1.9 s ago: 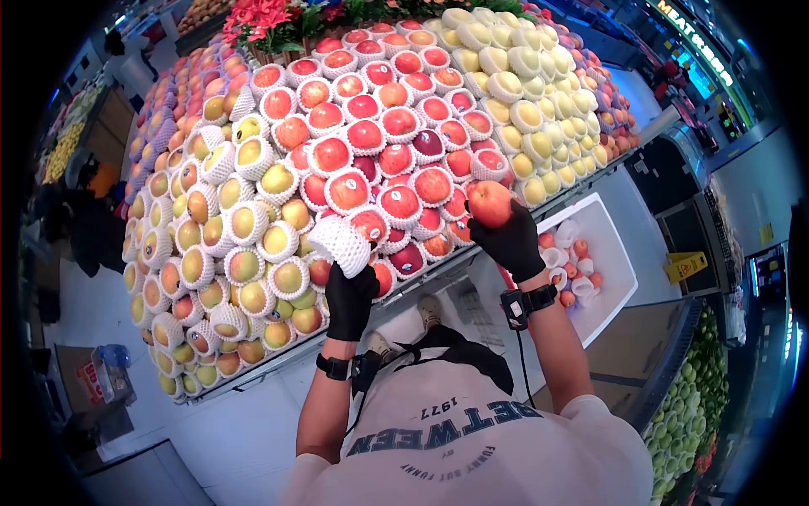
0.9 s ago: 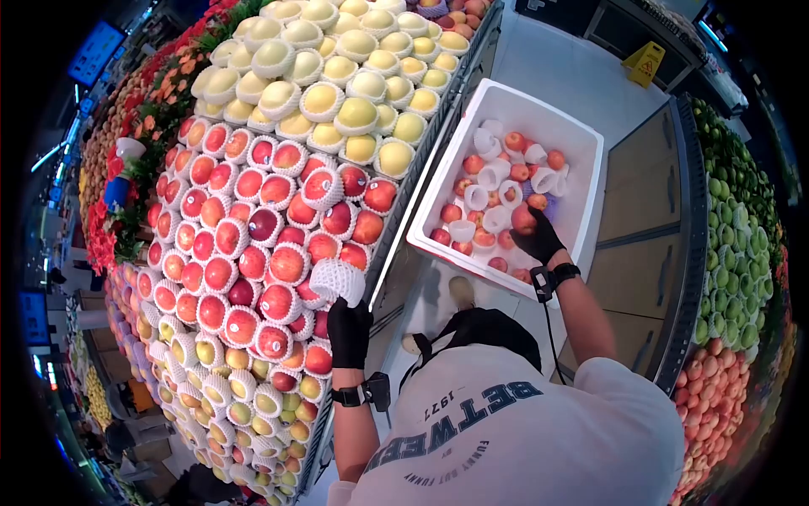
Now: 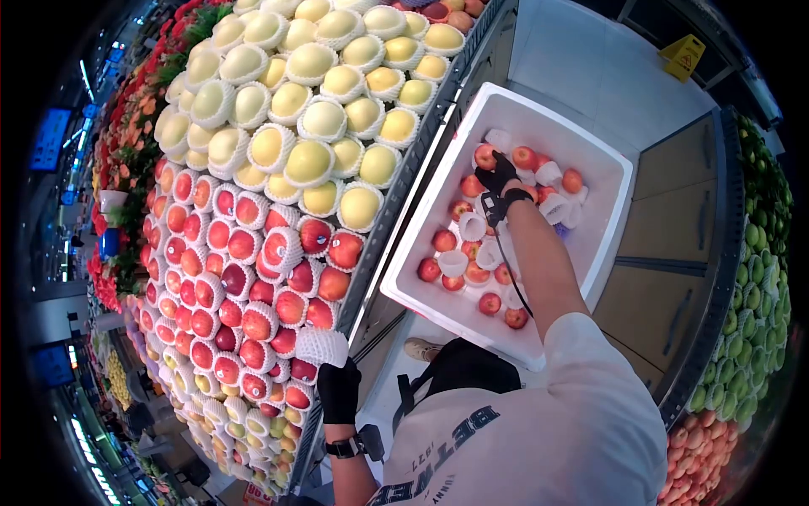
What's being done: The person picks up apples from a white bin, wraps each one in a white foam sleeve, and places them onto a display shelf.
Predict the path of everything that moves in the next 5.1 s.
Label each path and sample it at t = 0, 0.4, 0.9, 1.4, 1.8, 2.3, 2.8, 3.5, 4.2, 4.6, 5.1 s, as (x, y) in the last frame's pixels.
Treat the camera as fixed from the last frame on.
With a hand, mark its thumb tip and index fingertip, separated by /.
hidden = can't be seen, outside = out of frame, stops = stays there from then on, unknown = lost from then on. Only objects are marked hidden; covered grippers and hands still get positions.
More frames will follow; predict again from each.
white foam net sleeve: (321, 345) (343, 329) (390, 314) (537, 214) (516, 218) (516, 218) hidden hidden hidden hidden hidden
red apple: (204, 321) (204, 321) (204, 321) (204, 321) (204, 321) (204, 321) (204, 321) (204, 321) (204, 321) (211, 337) (209, 334)
white foam net sleeve: (205, 323) (205, 323) (205, 323) (205, 323) (205, 323) (205, 323) (205, 323) (205, 323) (205, 323) (211, 339) (207, 336)
left hand: (342, 358)/(347, 359) (360, 344)/(359, 339) (414, 336)/(410, 323) (395, 343)/(393, 324) (372, 360)/(379, 350) (302, 384)/(310, 396) (261, 413)/(273, 425) (256, 421)/(262, 429) (256, 420)/(261, 428) (257, 422)/(265, 430) (258, 425)/(268, 434)
right hand: (474, 176)/(487, 154) (466, 215)/(457, 219) (415, 328)/(411, 310) (541, 224)/(544, 219) (516, 227)/(518, 211) (489, 258)/(483, 248) (421, 281)/(411, 269) (289, 312)/(286, 310) (204, 352)/(187, 332) (206, 379)/(185, 356) (206, 374)/(189, 354)

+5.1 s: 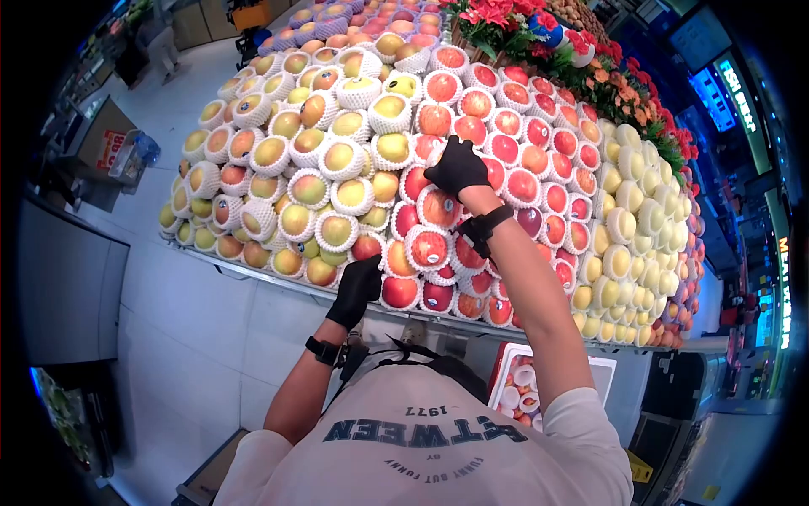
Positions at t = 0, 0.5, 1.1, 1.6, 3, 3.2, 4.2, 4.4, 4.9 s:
red apple: (439, 154) (481, 178) (413, 221) (416, 228) (462, 236) (481, 238) (574, 379) (574, 402) (546, 441)
white foam net sleeve: (436, 151) (472, 171) (410, 213) (409, 214) (378, 209) (371, 211) (462, 288) (474, 294) (501, 321)
left hand: (375, 259)/(369, 278) (390, 232)/(400, 229) (393, 215)/(412, 215) (387, 213)/(413, 215) (354, 206)/(384, 216) (350, 207)/(377, 227) (473, 326)/(481, 319) (486, 342)/(493, 340) (505, 364)/(510, 357)
right hand: (431, 171)/(452, 145) (458, 192)/(494, 155) (404, 242)/(439, 203) (394, 243)/(441, 204) (459, 243)/(454, 224) (448, 252)/(477, 230) (576, 388)/(577, 369) (560, 402)/(578, 399) (541, 434)/(552, 442)

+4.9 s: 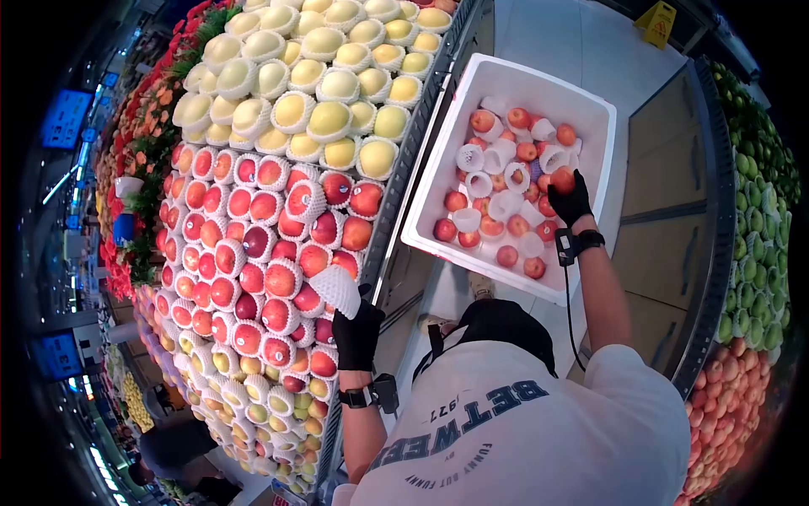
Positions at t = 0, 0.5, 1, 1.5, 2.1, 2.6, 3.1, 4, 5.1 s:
red apple: (562, 181) (548, 196) (567, 174) stops
white foam net sleeve: (336, 290) (334, 283) (354, 276) (420, 277) (463, 246) (562, 148) (566, 139) stops
left hand: (368, 306)/(369, 288) (352, 290)/(365, 277) (378, 285)/(385, 277) (421, 274)/(417, 265) (436, 279)/(428, 264) (407, 291)/(409, 283) (361, 322)/(367, 335) (281, 390)/(292, 395) (280, 388)/(279, 393)
right hand: (547, 188)/(568, 169) (536, 201)/(551, 186) (543, 180)/(552, 177) (475, 221)/(467, 226) (481, 235)/(482, 230) (541, 184)/(539, 170) (509, 212)/(501, 201) (413, 228)/(415, 228) (237, 271)/(208, 263)

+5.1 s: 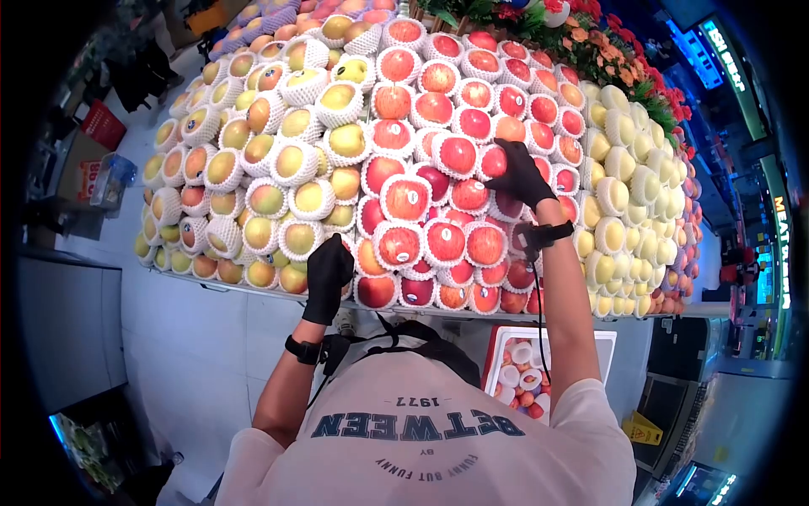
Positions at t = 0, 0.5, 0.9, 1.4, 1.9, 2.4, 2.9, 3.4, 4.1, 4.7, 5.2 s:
red apple: (494, 162) (520, 166) (443, 221) (398, 238) (404, 253) (393, 265) (436, 286) (513, 331) (559, 394) (533, 412) (535, 380)
white foam net sleeve: (490, 163) (515, 166) (431, 215) (388, 217) (391, 225) (388, 229) (369, 241) (412, 284) (494, 345) (516, 359) (531, 380)
left hand: (347, 256)/(342, 257) (337, 239)/(350, 248) (383, 237)/(396, 212) (381, 244)/(380, 209) (385, 253)/(395, 229) (379, 267)/(381, 256) (362, 268)/(367, 254) (399, 310)/(411, 284) (492, 346)/(493, 342) (519, 360)/(517, 355) (538, 384)/(531, 371)
right hand: (488, 184)/(495, 140) (507, 184)/(530, 152) (427, 244)/(460, 189) (393, 264)/(429, 206) (387, 269)/(427, 210) (377, 279)/(428, 230) (415, 297)/(464, 265) (487, 336)/(532, 315) (547, 392)/(560, 387) (521, 407)/(534, 405) (530, 372)/(536, 378)

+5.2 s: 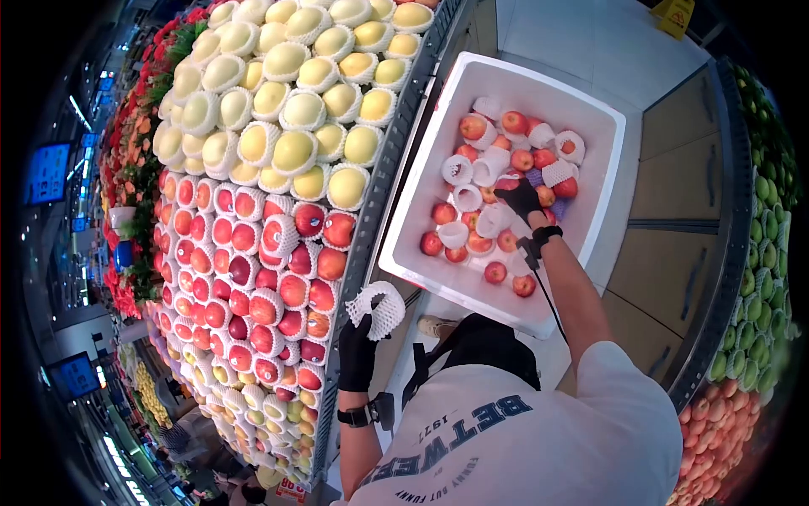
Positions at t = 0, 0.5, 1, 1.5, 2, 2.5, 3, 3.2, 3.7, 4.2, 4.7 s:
red apple: (508, 188) (486, 173) stops
white foam net sleeve: (377, 309) (371, 315) (356, 321) (399, 307) (463, 251) (531, 132) (505, 149) stops
red apple: (202, 262) (202, 262) (202, 262) (202, 262) (202, 262) (202, 262) (202, 262) (202, 262) (202, 262) (202, 262) (224, 300)
white foam net sleeve: (205, 263) (205, 263) (205, 263) (205, 263) (205, 263) (205, 263) (205, 263) (205, 263) (205, 263) (205, 263) (225, 303)
left hand: (369, 315)/(373, 299) (361, 322)/(368, 311) (342, 327)/(358, 321) (383, 323)/(377, 301) (362, 322)/(363, 304) (354, 340)/(360, 330) (347, 360)/(351, 349) (330, 363)/(338, 363) (289, 385)/(298, 393) (264, 408)/(267, 404) (260, 412)/(263, 406)
right hand: (495, 194)/(513, 180) (478, 182)/(493, 170) (491, 194)/(492, 187) (403, 295)/(405, 288) (468, 250)/(467, 246) (522, 166)/(526, 149) (510, 193)/(513, 193) (519, 207)/(521, 207) (457, 248)/(451, 243) (274, 303)/(274, 299) (224, 329)/(199, 331)

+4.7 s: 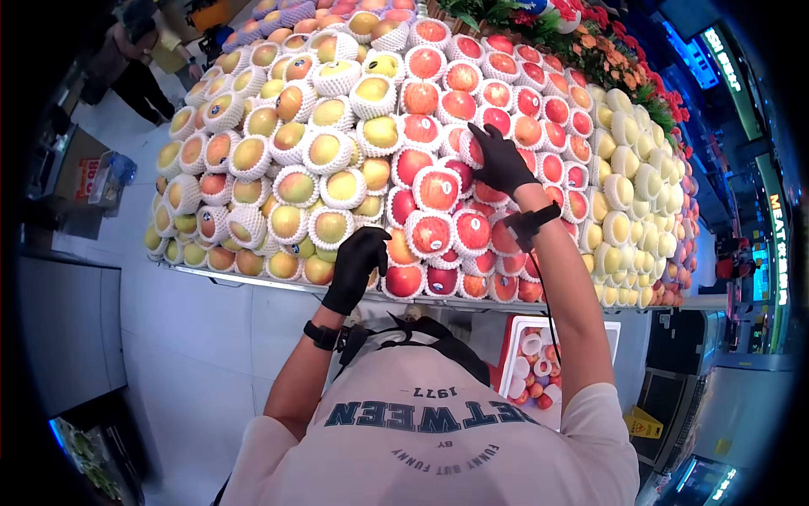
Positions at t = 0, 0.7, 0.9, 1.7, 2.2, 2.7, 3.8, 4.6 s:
red apple: (478, 149) (486, 183) (463, 217) (416, 239) (410, 242) (434, 244) (543, 297) (542, 392)
white foam net sleeve: (471, 148) (476, 178) (451, 209) (400, 219) (395, 213) (373, 219) (397, 244) (500, 281)
left hand: (376, 239)/(385, 240) (397, 238)/(404, 225) (421, 237)/(420, 203) (384, 245)/(380, 225) (373, 243)/(370, 224) (366, 256)/(360, 218) (394, 259)/(402, 245) (501, 295)/(499, 295)
right hand: (477, 169)/(474, 125) (471, 201)/(489, 152) (442, 235)/(470, 184) (393, 260)/(428, 217) (380, 260)/(430, 217) (407, 262)/(450, 229) (524, 309)/(541, 294) (532, 393)/(549, 391)

